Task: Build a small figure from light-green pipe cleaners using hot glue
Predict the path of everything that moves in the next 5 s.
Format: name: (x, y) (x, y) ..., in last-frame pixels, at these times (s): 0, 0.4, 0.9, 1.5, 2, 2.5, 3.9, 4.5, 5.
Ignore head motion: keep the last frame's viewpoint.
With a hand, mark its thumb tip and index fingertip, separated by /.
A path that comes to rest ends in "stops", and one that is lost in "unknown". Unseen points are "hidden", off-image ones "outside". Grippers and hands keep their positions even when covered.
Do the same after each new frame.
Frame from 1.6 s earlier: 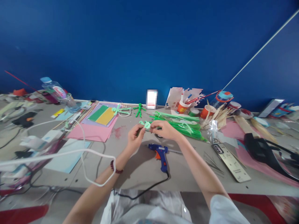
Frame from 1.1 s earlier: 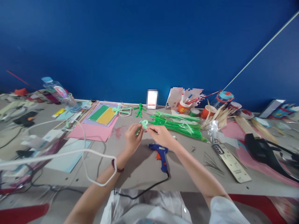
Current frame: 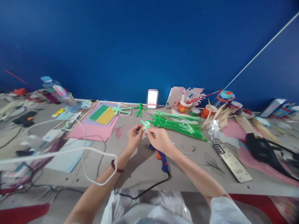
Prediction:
right hand: (149, 133)/(146, 138) (147, 131)/(149, 136) (148, 133)/(148, 137) (148, 132)/(147, 136) (148, 128)/(145, 133) (147, 126)/(145, 126) (147, 129)/(146, 133) (147, 130)/(149, 136) (146, 131)/(147, 137)

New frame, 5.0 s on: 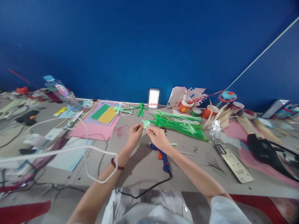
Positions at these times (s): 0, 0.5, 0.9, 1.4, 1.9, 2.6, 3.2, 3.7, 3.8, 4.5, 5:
right hand: (148, 131)/(148, 137) (149, 128)/(148, 133) (149, 126)/(147, 126) (148, 127)/(147, 129) (150, 124)/(151, 126) (150, 125)/(150, 127) (150, 124)/(151, 126) (150, 125)/(150, 124) (150, 125)/(150, 124) (149, 128)/(147, 127) (149, 128)/(147, 129)

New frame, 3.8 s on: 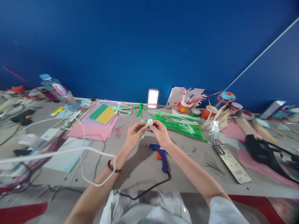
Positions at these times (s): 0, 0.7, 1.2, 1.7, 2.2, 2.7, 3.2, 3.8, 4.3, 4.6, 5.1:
left hand: (147, 127)/(147, 126) (144, 128)/(144, 128) (144, 128)/(145, 128) (145, 129)/(146, 126) (144, 128)/(145, 127) (146, 128)/(146, 126) (147, 127)/(147, 127) (147, 127)/(146, 126) (145, 127)/(146, 127) (147, 127)/(146, 131) (147, 129)/(145, 133)

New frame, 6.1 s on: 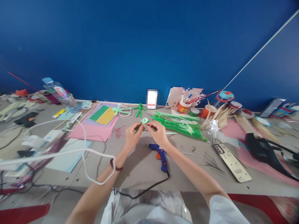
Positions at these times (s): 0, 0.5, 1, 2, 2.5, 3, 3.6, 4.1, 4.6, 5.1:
light-green pipe cleaner figure with spiral head and long tail: (145, 122) (144, 122) (145, 124) (143, 123) (145, 124) (144, 124) (146, 127) (146, 127) (145, 130) (146, 127)
left hand: (144, 126)/(144, 126) (144, 125)/(145, 127) (144, 127)/(144, 131) (143, 125)/(142, 123) (143, 127)/(143, 126) (141, 126)/(142, 125) (144, 129)/(145, 128) (145, 128)/(146, 129) stops

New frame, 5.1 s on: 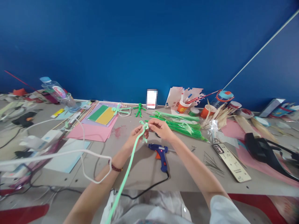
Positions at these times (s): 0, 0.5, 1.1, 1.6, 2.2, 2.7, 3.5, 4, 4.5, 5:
light-green pipe cleaner figure with spiral head and long tail: (146, 127) (148, 128) (148, 126) (149, 127) (148, 127) (149, 124) (148, 124) (156, 127) (157, 130) (157, 132)
left hand: (146, 128)/(147, 131) (148, 129)/(148, 131) (147, 129)/(148, 131) (148, 129)/(148, 130) (147, 129)/(148, 130) (147, 129)/(148, 126) (147, 129)/(146, 131) (152, 132)/(152, 133) (154, 136)/(155, 137) (153, 139)/(155, 143)
right hand: (149, 125)/(148, 128) (150, 127)/(148, 128) (152, 127)/(147, 129) (152, 126)/(148, 128) (152, 127)/(147, 129) (154, 123)/(149, 124) (154, 124)/(149, 122) (153, 133)/(151, 130) (156, 134)/(155, 133) (155, 135)/(154, 135)

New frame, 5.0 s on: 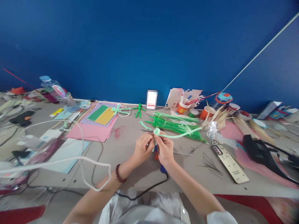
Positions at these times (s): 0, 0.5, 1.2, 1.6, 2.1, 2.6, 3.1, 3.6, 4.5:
light-green pipe cleaner figure with spiral head and long tail: (156, 133) (156, 134) (159, 133) (161, 131) (159, 133) (158, 136) (158, 136) (163, 133) (161, 135)

